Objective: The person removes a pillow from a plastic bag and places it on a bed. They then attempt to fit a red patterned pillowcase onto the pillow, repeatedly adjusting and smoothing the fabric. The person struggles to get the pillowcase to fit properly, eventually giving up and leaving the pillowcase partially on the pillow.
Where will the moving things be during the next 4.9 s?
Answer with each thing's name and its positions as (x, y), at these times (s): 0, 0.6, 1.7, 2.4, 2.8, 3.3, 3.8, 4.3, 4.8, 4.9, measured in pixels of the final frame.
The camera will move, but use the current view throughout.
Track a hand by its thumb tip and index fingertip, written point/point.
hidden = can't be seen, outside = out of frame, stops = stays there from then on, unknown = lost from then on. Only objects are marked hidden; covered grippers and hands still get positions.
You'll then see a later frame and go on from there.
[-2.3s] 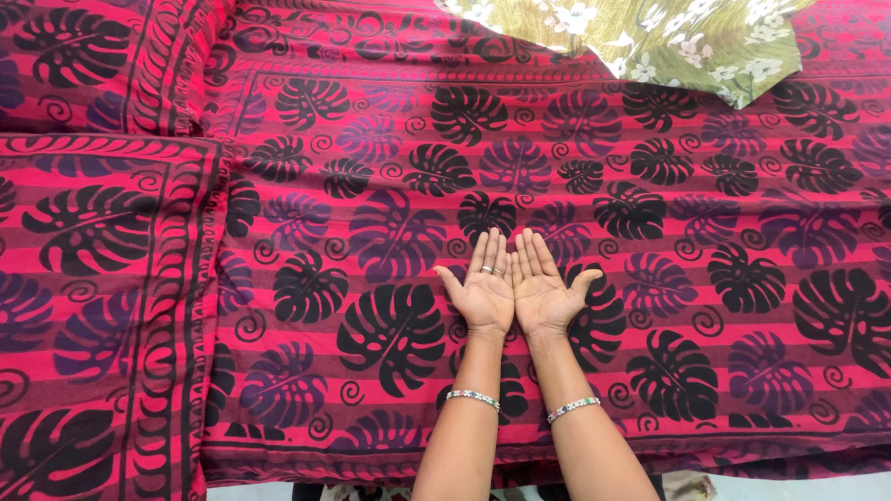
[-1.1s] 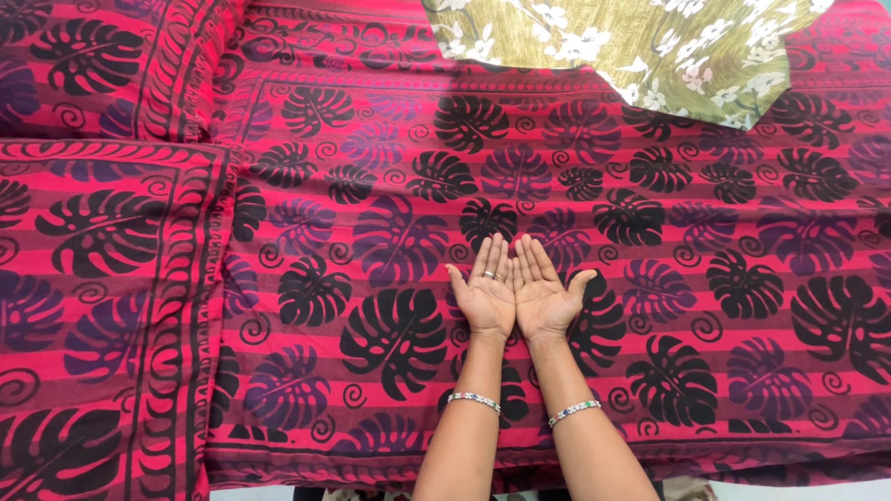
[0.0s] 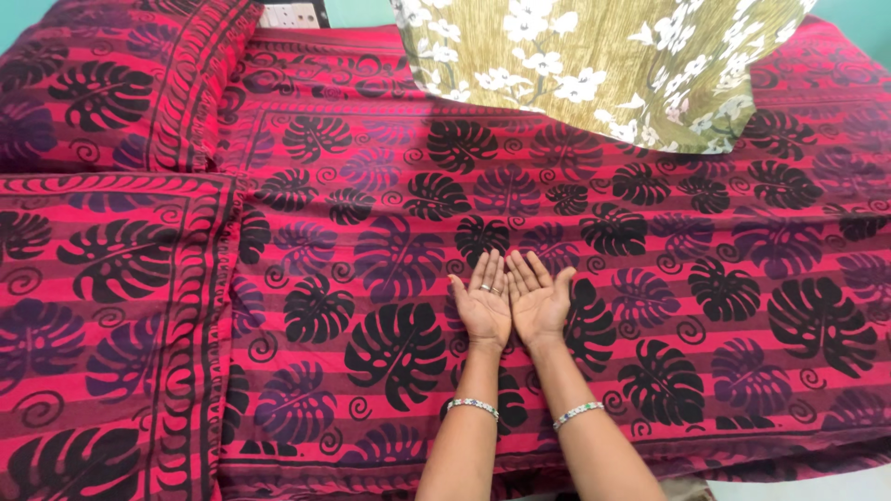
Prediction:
red leaf-patterned pillowcase: (104, 341) (104, 341) (104, 341) (89, 425) (75, 431) (122, 456) (152, 458) (199, 434) (243, 407) (227, 422)
left hand: (448, 276)/(487, 251) (472, 265)/(486, 251) (301, 358)/(283, 348) (86, 495)/(68, 499) (47, 467)/(35, 486) (164, 404)/(153, 420) outside outside outside outside
right hand: (575, 269)/(529, 252) (534, 200)/(546, 177) (451, 288)/(455, 281) (287, 366)/(291, 368) (240, 395)/(250, 399) outside/(238, 453) (288, 494)/(305, 477) (321, 414)/(344, 408) (390, 390)/(397, 369) (382, 431)/(384, 401)

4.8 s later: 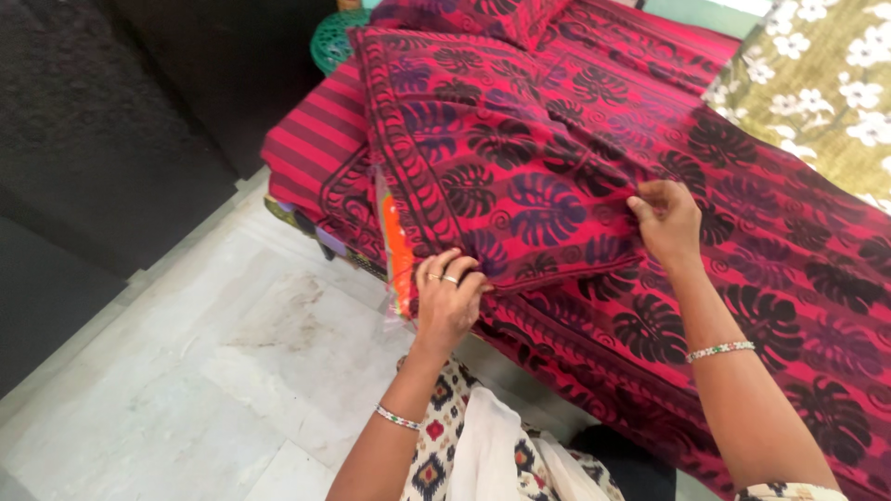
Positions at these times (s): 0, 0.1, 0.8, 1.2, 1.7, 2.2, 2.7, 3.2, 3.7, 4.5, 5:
red leaf-patterned pillowcase: (494, 164) (486, 163) (472, 168) (491, 170) (479, 164) (471, 154) (477, 152) (530, 157) (540, 163) (543, 161) (563, 149)
pillow in clear plastic bag: (397, 250) (395, 249) (385, 244) (390, 229) (390, 229) (525, 275) (532, 269) (532, 281) (565, 284) (546, 260) (639, 235)
left hand: (486, 284)/(483, 277) (488, 283)/(483, 276) (464, 178)/(451, 182) (476, 197)/(444, 167) (455, 162)/(433, 148) (429, 142)/(406, 132) (437, 147)/(414, 152) (510, 186)/(479, 181) (462, 161)/(445, 154) (457, 155)/(412, 137) (444, 129)/(387, 126)
right hand: (630, 198)/(644, 187) (618, 212)/(634, 193) (563, 231)/(574, 214) (642, 201)/(653, 190) (591, 192)/(605, 158) (616, 239)/(617, 249) (594, 242)/(604, 238) (705, 189)/(713, 183) (741, 203)/(754, 196) (582, 303)/(581, 260) (722, 275)/(718, 245)

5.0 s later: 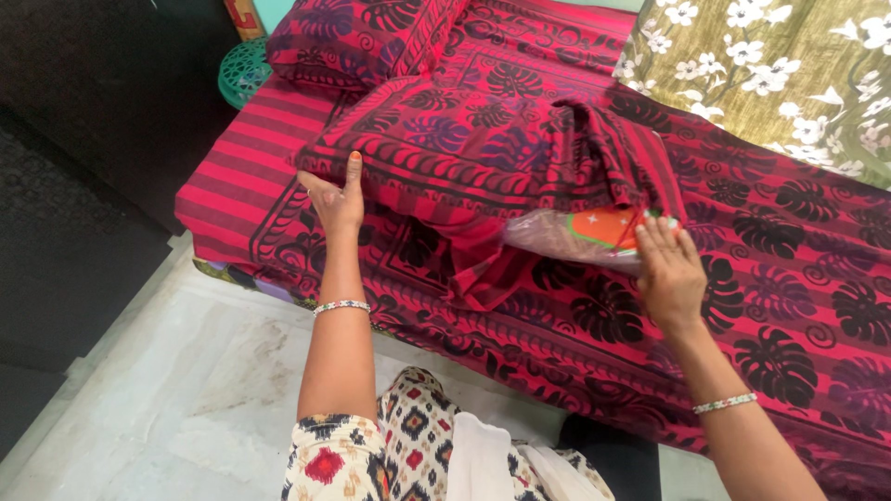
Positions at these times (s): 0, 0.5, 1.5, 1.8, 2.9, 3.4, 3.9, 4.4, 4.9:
red leaf-patterned pillowcase: (480, 156) (497, 164) (515, 171) (532, 175) (470, 156) (462, 113) (439, 109) (464, 103) (463, 114)
pillow in clear plastic bag: (571, 227) (594, 223) (595, 238) (603, 245) (694, 177) (673, 124) (656, 113) (635, 96) (612, 102)
left hand: (358, 157)/(301, 163) (305, 156)/(314, 184) (331, 249)/(300, 226) (385, 244)/(353, 219) (358, 133)/(345, 142) (415, 155)/(383, 129) (436, 206)/(386, 179) (436, 213)/(401, 187) (415, 214)/(400, 191)
right hand: (652, 252)/(642, 225) (691, 240)/(683, 211) (671, 276)/(739, 230) (676, 272)/(726, 227) (868, 185)/outside (809, 137)/(875, 102) (775, 176)/(824, 150) (677, 186)/(706, 164) (658, 188)/(694, 157)

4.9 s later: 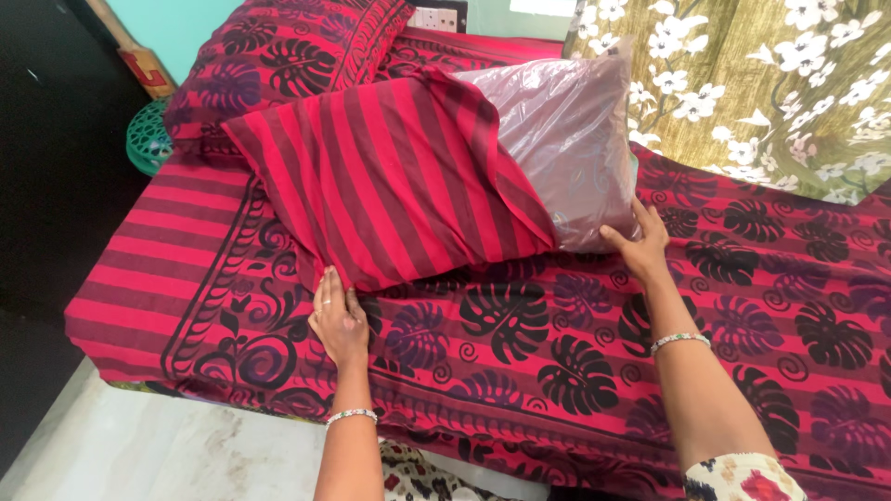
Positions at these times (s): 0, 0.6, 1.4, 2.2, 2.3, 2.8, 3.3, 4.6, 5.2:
red leaf-patterned pillowcase: (390, 181) (387, 176) (439, 212) (468, 242) (469, 243) (471, 246) (454, 248) (475, 243) (475, 243)
pillow in clear plastic bag: (543, 153) (549, 157) (625, 214) (676, 252) (684, 257) (707, 264) (701, 253) (779, 324) (801, 315)
left hand: (351, 290)/(331, 268) (333, 287)/(322, 271) (270, 287)/(271, 266) (376, 270)/(371, 260) (425, 266)/(413, 259) (484, 274)/(462, 262) (437, 283)/(434, 275) (626, 261)/(569, 227) (682, 287)/(636, 246)
right hand: (603, 233)/(635, 199) (604, 233)/(637, 217) (747, 267)/(762, 272) (822, 313)/(843, 296) (777, 307)/(790, 292) (593, 365)/(616, 302) (627, 318)/(618, 279) outside (874, 400)/(866, 381)

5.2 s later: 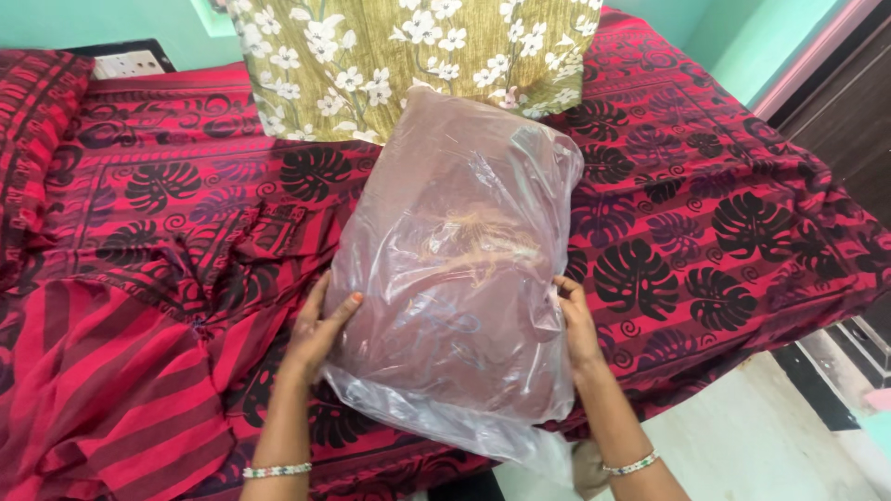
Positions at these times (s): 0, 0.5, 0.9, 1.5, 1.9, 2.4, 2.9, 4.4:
red leaf-patterned pillowcase: (146, 348) (146, 348) (146, 348) (146, 348) (162, 394) (171, 381) (208, 393) outside
pillow in clear plastic bag: (457, 271) (555, 230) (570, 222) (350, 249) stops
left hand: (359, 301)/(326, 274) (497, 274)/(445, 249) (497, 275)/(453, 259) (204, 370)/(140, 387) (168, 439)/(46, 475) (189, 462)/(173, 441) (220, 476)/(134, 456) outside
right hand: (557, 297)/(554, 280) (622, 276)/(629, 258) (570, 284)/(584, 259) (406, 322)/(408, 306) (295, 364)/(294, 350) (188, 401)/(191, 340) (218, 377)/(202, 353) outside/(2, 464)

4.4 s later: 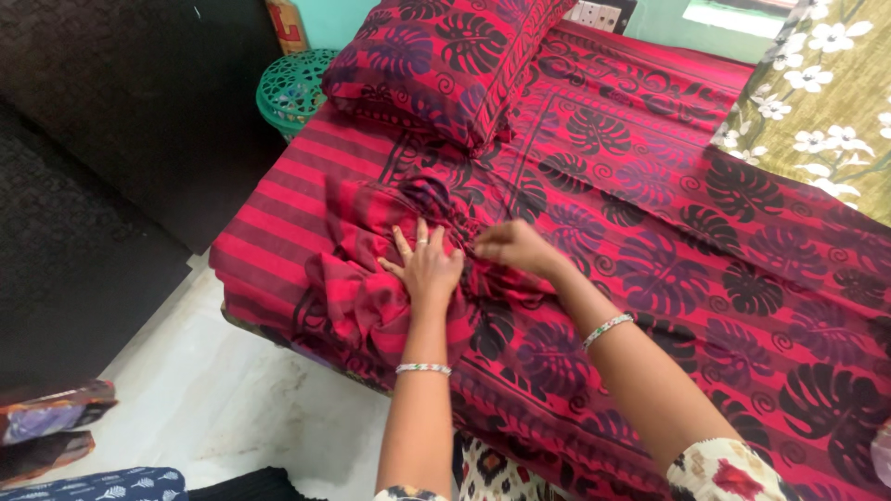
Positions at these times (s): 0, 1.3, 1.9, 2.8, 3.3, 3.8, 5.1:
pillow in red leaf-patterned cover: (443, 67) (432, 74) (505, 86) (567, 125) (609, 160) (596, 155) (598, 171)
left hand: (458, 248)/(438, 223) (451, 209)/(434, 173) (449, 201)/(403, 177) (524, 219)/(516, 222) (650, 250)/(625, 256) (661, 264)/(646, 258) (679, 314)/(669, 300)
right hand: (480, 253)/(478, 245) (495, 133)/(511, 132) (637, 167)/(656, 172) (666, 273)/(666, 267) (670, 305)/(685, 286) (659, 273)/(667, 269) (658, 279)/(669, 277)

